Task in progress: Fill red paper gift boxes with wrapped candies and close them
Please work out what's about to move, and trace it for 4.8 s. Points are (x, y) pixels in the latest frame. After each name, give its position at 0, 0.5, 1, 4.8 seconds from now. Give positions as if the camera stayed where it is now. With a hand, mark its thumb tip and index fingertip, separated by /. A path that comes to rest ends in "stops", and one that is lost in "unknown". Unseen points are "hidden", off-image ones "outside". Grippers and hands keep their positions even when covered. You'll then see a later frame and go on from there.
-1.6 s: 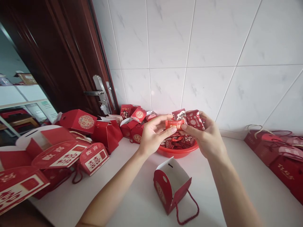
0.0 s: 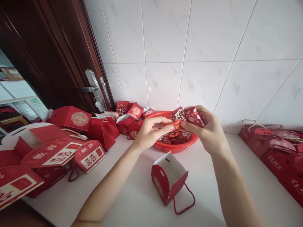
bunch of red patterned candy packets: (188, 116) (187, 124) (173, 154) (171, 172)
small orange-red wrapped candy: (175, 125) (172, 174) hidden hidden
left hand: (175, 126)/(176, 124) (169, 158)/(166, 163) (157, 177)/(157, 163) unknown
right hand: (182, 121)/(185, 112) (181, 128)/(182, 121) (173, 160)/(166, 160) unknown

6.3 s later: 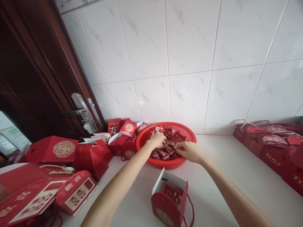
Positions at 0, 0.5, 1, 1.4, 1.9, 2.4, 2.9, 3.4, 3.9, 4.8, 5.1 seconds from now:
red gift box with gold emblem and cord handles: (169, 199) (169, 199) (169, 199) (169, 199) (169, 199) (169, 199) (169, 199) (169, 199) (176, 196) (185, 199) (187, 199)
left hand: (161, 146)/(168, 143) (167, 153)/(166, 145) unknown
right hand: (178, 149)/(179, 154) (178, 149)/(179, 154) (179, 149)/(180, 154) (177, 148)/(175, 143) (173, 143)/(175, 141) (177, 145)/(177, 141) (183, 145)/(179, 141) (183, 146)/(176, 144) (183, 169)/(188, 175) (189, 176)/(183, 171) (198, 180)/(195, 175)

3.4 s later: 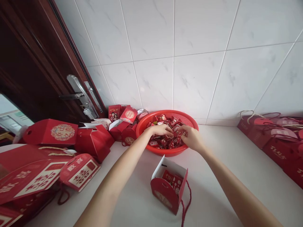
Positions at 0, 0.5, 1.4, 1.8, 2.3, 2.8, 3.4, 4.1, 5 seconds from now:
red gift box with gold emblem and cord handles: (169, 185) (175, 181) (183, 183) (185, 184) (185, 191) (184, 188) (183, 188) (183, 191) (183, 186)
left hand: (174, 137)/(173, 137) (175, 129)/(178, 124) (178, 176)/(180, 169) (184, 174)/(186, 162) (190, 195)/(189, 174) (190, 187)/(187, 171) (188, 192)/(184, 175) (196, 185)/(196, 163) (178, 185)/(178, 155)
right hand: (184, 135)/(177, 132) (183, 157)/(189, 163) (189, 164)/(183, 159) (199, 169)/(196, 164) (189, 171)/(189, 173) (195, 179)/(188, 177) (197, 173)/(197, 176) (203, 175)/(205, 177) (191, 189)/(189, 189)

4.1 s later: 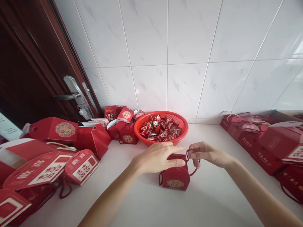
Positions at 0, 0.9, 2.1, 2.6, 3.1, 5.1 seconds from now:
red gift box with gold emblem and cord handles: (176, 173) (176, 172) (182, 162) (213, 176) outside hidden
left hand: (185, 164)/(185, 151) (172, 169)/(172, 148) (197, 169)/(195, 140) (206, 176)/(202, 147) outside outside
right hand: (190, 157)/(192, 160) (182, 170)/(180, 171) (179, 151)/(179, 145) (217, 150)/(220, 149) outside (232, 116)/(228, 115)

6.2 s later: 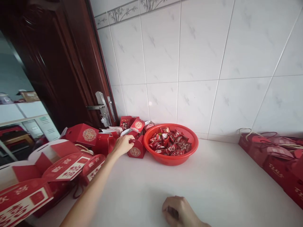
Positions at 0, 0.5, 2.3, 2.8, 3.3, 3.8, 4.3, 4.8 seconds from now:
red gift box with gold emblem and cord handles: (135, 147) (167, 191) (189, 202) (184, 199) (185, 197) (187, 198) (186, 196) (187, 196)
left hand: (131, 143)/(135, 142) (160, 178)/(166, 184) (186, 189)/(181, 197) (186, 219)/(184, 183) (186, 223)/(184, 166) (187, 222)/(186, 169) (187, 221)/(185, 170) (186, 222)/(183, 173)
right hand: (166, 219)/(165, 219) (180, 163)/(179, 166) unknown

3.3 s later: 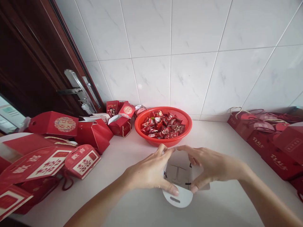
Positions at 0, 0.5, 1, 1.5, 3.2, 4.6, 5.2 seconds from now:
red gift box with gold emblem and cord handles: (179, 177) (182, 178) (181, 174) (181, 175) (182, 148) stops
right hand: (191, 193)/(177, 153) (185, 162)/(182, 150) (186, 159)/(178, 150) (181, 155)/(180, 148) (188, 137)/(188, 138) (174, 115)/(176, 115) (176, 112)/(179, 113)

